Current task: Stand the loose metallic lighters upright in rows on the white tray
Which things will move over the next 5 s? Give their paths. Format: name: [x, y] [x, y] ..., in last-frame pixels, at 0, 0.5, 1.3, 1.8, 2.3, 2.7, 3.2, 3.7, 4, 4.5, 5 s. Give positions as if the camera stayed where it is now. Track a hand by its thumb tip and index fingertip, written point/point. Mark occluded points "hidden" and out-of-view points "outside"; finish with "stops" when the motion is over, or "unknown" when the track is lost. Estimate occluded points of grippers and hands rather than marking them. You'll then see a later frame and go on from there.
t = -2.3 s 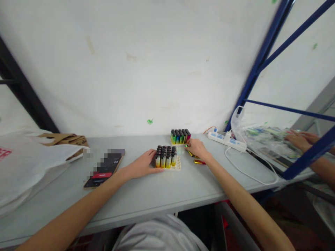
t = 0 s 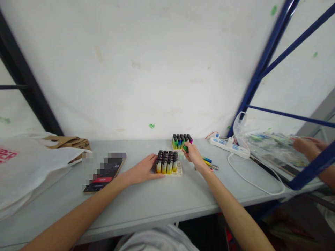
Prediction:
green and gold lighter: [186, 149] [184, 165] [174, 168] stops
blue and gold lighter: [207, 160] hidden hidden [199, 156] [194, 149] [190, 149] [188, 146] [187, 148] stops
right hand: [184, 141]/[185, 151] [180, 159]/[182, 159] [194, 163]/[192, 163] [203, 162]/[202, 159] [196, 149]/[197, 149] [187, 141]/[187, 147] [185, 137]/[186, 150] unknown

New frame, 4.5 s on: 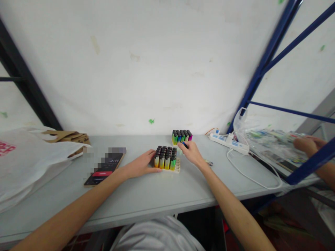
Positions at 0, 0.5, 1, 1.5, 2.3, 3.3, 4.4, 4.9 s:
blue and gold lighter: [185, 145] [185, 145] [184, 145] [182, 152] [178, 154] stops
brown and gold lighter: [209, 164] [209, 164] [209, 164] [209, 164] hidden [196, 144] [189, 140] [189, 142]
right hand: [178, 143]/[185, 151] [179, 144]/[185, 151] [178, 143]/[183, 149] [180, 146]/[185, 153] [179, 155]/[180, 157] [199, 144]/[201, 145] [184, 140]/[189, 147] [182, 139]/[188, 148]

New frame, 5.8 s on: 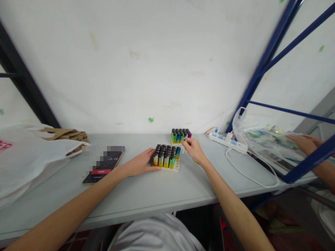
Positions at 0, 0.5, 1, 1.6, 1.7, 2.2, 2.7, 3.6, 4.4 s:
brown and gold lighter: [188, 142] [188, 141] [186, 142] [181, 154] [179, 154] [177, 156] [176, 156] [175, 151] [175, 151]
red and gold lighter: [195, 160] [195, 160] [195, 160] [195, 160] [195, 160] [195, 160] [195, 160] [191, 142] [183, 139]
right hand: [182, 142]/[187, 147] [182, 142]/[187, 147] [179, 140]/[187, 147] [181, 150]/[188, 156] [182, 153]/[186, 157] [181, 157]/[182, 161] [179, 156]/[185, 161] [189, 141]/[191, 147] [179, 137]/[184, 145]

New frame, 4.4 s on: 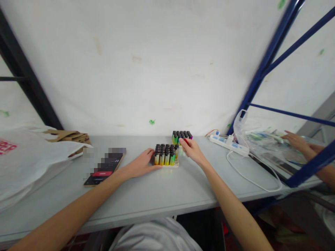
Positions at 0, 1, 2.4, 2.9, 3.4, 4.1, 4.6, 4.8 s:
red and gold lighter: [185, 142] [186, 143] [184, 145] [181, 145] [180, 154] [176, 155] [176, 155] [181, 152]
right hand: [180, 139]/[185, 147] [181, 143]/[185, 151] [180, 146]/[186, 151] [179, 142]/[182, 148] [182, 150]/[182, 153] [178, 154]/[177, 156] [177, 155]/[177, 159] [177, 159]/[181, 164]

